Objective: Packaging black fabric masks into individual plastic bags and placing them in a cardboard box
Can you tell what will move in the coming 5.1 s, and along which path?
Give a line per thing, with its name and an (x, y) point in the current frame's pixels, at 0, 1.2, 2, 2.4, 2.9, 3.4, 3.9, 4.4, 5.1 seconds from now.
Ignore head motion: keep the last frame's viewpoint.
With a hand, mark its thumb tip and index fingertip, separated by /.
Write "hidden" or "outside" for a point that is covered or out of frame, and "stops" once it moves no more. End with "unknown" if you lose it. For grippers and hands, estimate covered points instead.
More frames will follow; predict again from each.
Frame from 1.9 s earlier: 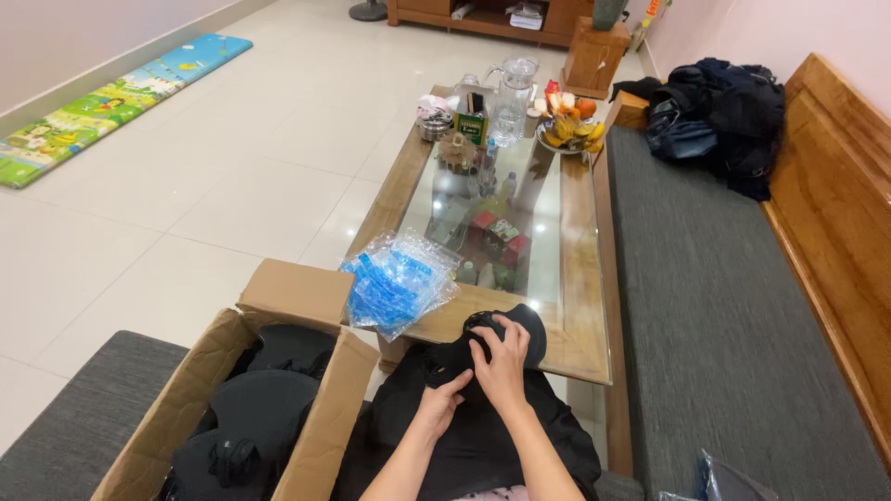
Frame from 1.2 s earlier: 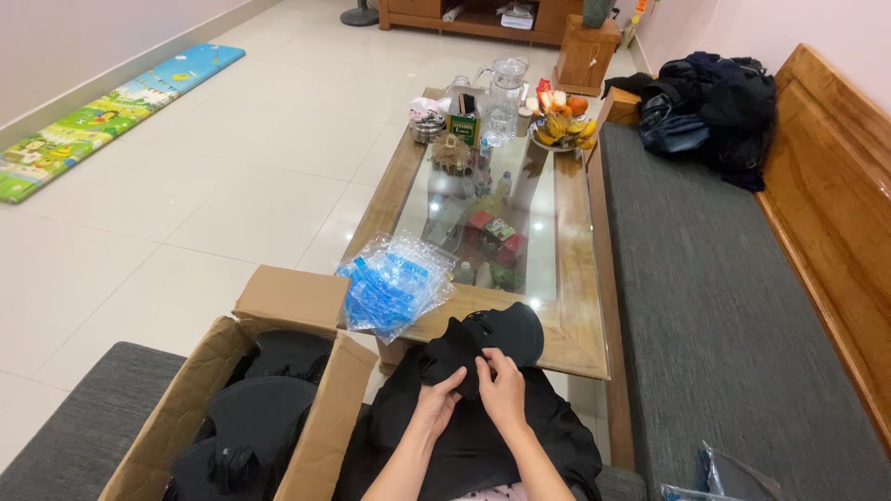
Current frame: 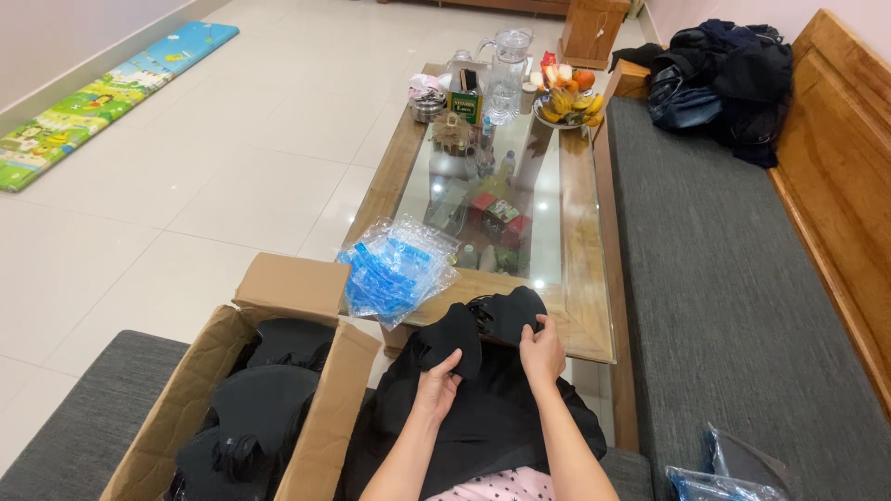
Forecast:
black fabric mask: hidden hidden hidden hidden (470, 332) (463, 332) (475, 321) (514, 314) (513, 317)
right hand: (528, 326)/(536, 319) (475, 341)/(492, 318) (479, 344)/(492, 316) (477, 324)/(481, 300) (472, 324)/(475, 319) (475, 345)/(476, 338) (496, 327)/(497, 325) (530, 326)/(533, 323) (528, 329)/(534, 318)

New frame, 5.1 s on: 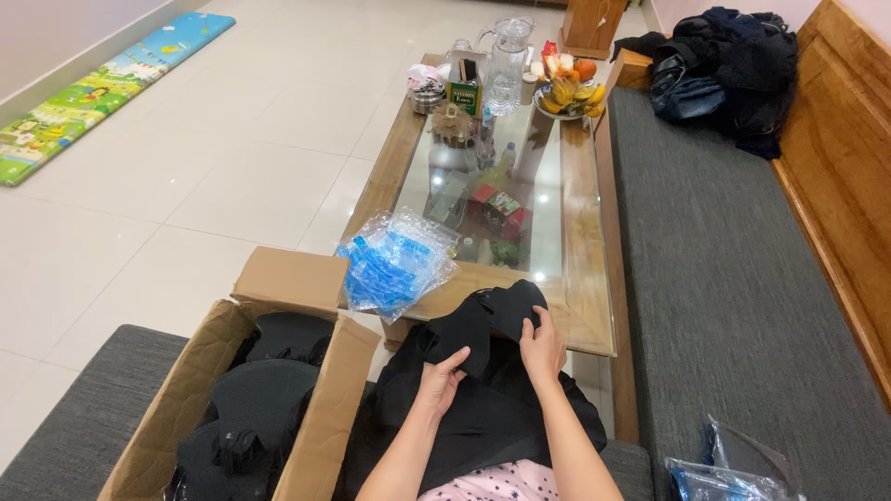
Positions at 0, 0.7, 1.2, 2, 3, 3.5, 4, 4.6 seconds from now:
black fabric mask: hidden hidden hidden (467, 328) (507, 299) (514, 307) stops
right hand: (529, 320)/(534, 309) (475, 340)/(489, 312) (478, 326)/(490, 297) (471, 335)/(477, 325) (521, 312)/(522, 309) (533, 318)/(540, 311) stops

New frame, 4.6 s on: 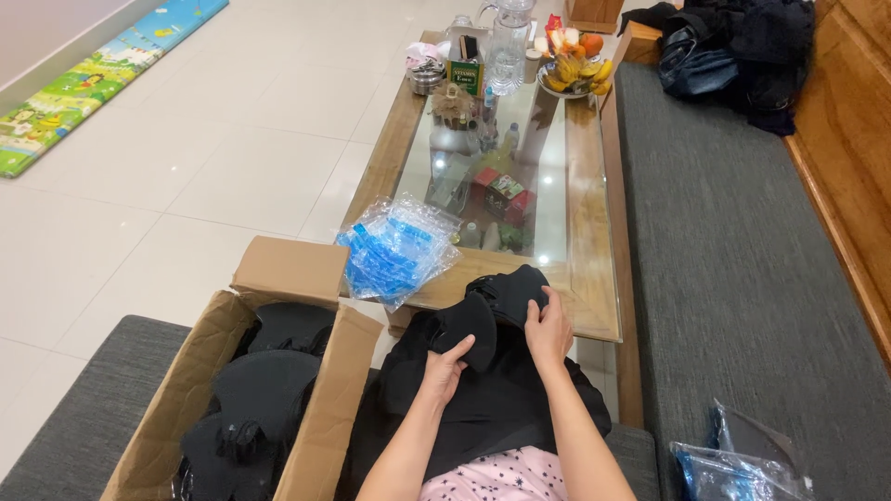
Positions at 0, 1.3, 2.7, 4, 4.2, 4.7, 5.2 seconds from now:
black fabric mask: hidden (475, 317) (506, 285) (517, 297) stops
right hand: (535, 303)/(544, 291) (484, 307)/(482, 291) (522, 300)/(521, 297) (531, 306)/(545, 293) (498, 315)/(513, 299) (488, 334)/(502, 307) (488, 315)/(495, 292)

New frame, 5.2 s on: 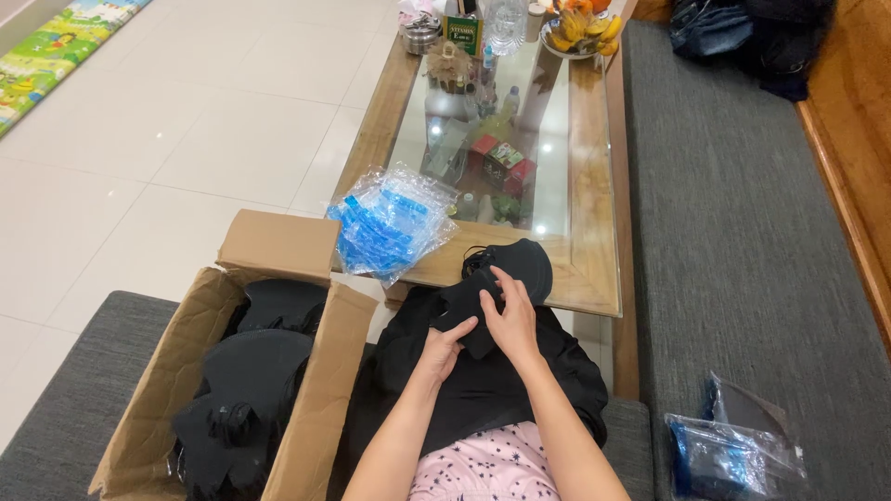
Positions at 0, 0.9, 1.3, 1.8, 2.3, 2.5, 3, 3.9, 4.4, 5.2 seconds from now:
stack of black fabric masks: (468, 309) (447, 308) (449, 306) (446, 303) (452, 305) (458, 307) (463, 310) (468, 309) (465, 308) (454, 307)
black fabric mask: hidden (463, 299) (465, 293) (503, 266) (515, 270) stops
left hand: (478, 317)/(463, 297) (473, 315)/(462, 302) (471, 313)/(461, 299) (454, 306)/(442, 297) (463, 308)/(448, 296) (468, 312)/(456, 299) (472, 315)/(461, 301) stops
right hand: (483, 292)/(492, 268) (474, 312)/(477, 304) (484, 309)/(485, 302) (521, 283)/(523, 279) (530, 286)/(541, 278) (530, 287)/(543, 271) (529, 286)/(539, 272) (487, 319)/(500, 293) (492, 310)/(506, 283) (478, 318)/(480, 312)

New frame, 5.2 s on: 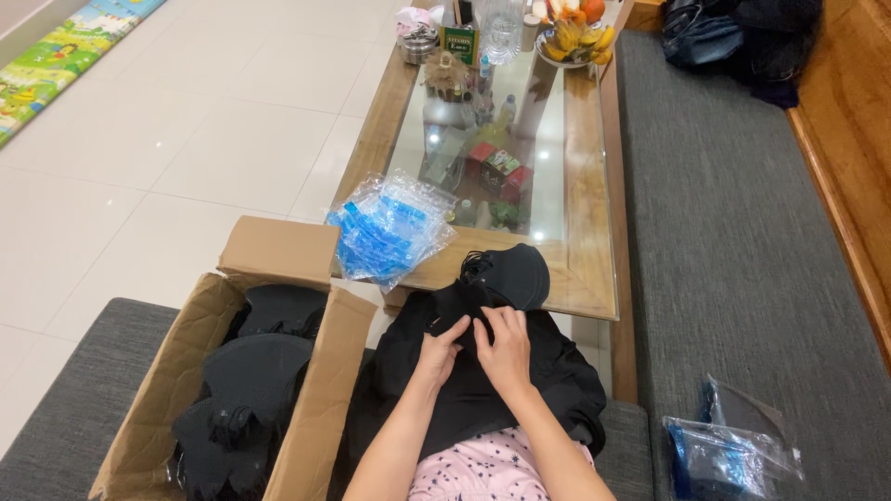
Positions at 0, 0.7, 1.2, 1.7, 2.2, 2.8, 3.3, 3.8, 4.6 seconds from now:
black fabric mask: (471, 299) (468, 300) (510, 273) (512, 274) (515, 274) stops
left hand: (473, 314)/(461, 305) (469, 317)/(459, 304) (454, 315)/(442, 305) (463, 317)/(451, 304) (467, 317)/(455, 305) (471, 319)/(461, 304) (478, 322)/(465, 305) (484, 325)/(470, 310) (476, 323)/(463, 307)
right hand: (477, 319)/(478, 313) (490, 306)/(487, 297) (526, 291)/(532, 286) (527, 292)/(536, 277) (522, 290)/(534, 276) (478, 319)/(490, 291) (488, 303)/(498, 279) (486, 299)/(487, 288) (485, 316)/(486, 307)

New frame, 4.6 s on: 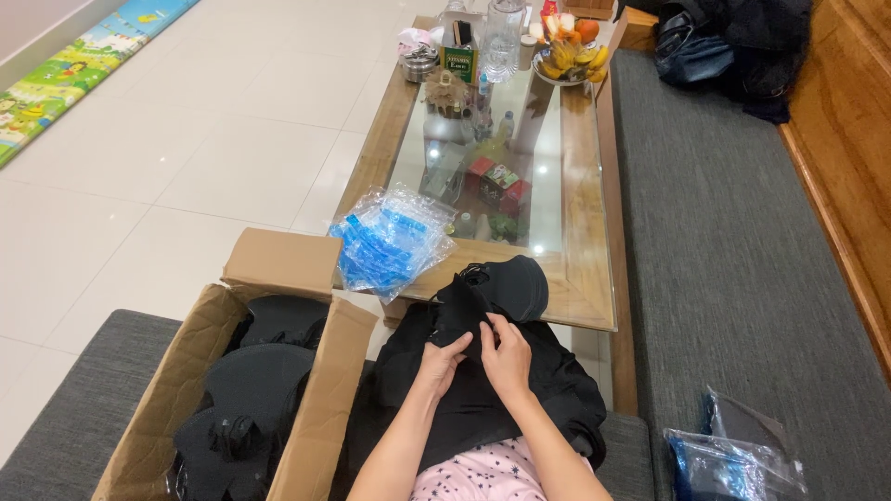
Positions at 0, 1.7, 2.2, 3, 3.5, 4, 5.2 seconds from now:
black fabric mask: (468, 305) (514, 283) (514, 283) (514, 283) (514, 283) (514, 283) hidden
black fabric mask: hidden hidden hidden hidden hidden (460, 313) (513, 285)

